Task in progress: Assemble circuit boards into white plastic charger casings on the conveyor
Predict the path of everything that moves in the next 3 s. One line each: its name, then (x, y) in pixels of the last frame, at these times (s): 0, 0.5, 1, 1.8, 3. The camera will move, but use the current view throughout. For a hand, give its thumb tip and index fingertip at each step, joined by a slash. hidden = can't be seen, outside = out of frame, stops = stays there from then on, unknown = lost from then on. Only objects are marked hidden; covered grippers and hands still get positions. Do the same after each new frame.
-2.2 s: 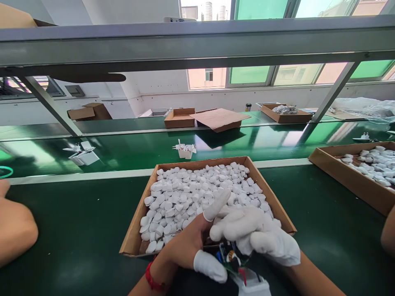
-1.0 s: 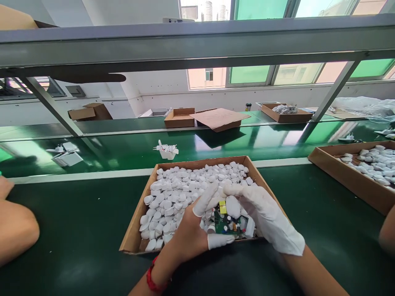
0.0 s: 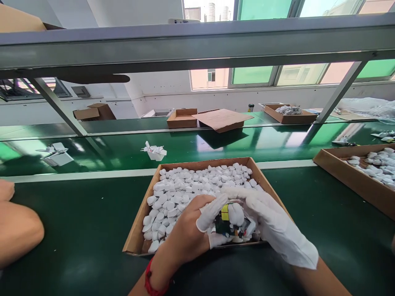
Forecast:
green circuit board with white plug: (231, 224) (231, 225) (237, 231) (238, 276) (233, 257)
small white cap: (236, 214) hidden hidden (251, 263) hidden
left hand: (233, 233)/(231, 205) (229, 227)/(230, 213) (234, 235)/(233, 218) outside/(249, 214) outside/(235, 194)
right hand: (243, 195)/(230, 198) (231, 214)/(222, 207) (238, 219)/(222, 216) (259, 246)/(240, 244) (236, 246)/(216, 247)

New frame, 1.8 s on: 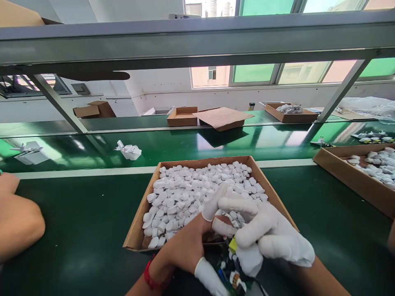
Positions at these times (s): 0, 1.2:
green circuit board with white plug: (236, 271) (231, 253)
left hand: outside/(247, 211) (227, 293)/(234, 191)
right hand: (257, 243)/(238, 241) (235, 243)/(215, 244)

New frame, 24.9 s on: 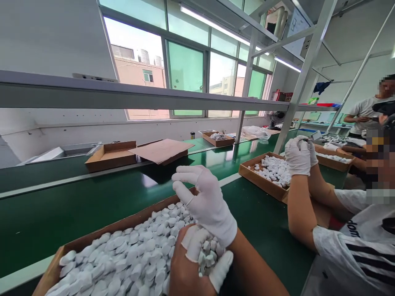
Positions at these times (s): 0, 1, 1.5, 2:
left hand: (213, 241)/(213, 240) (199, 256)/(207, 253) unknown
right hand: (178, 180)/(172, 187) (171, 216)/(168, 225) (160, 212)/(154, 194) (156, 215)/(158, 183)

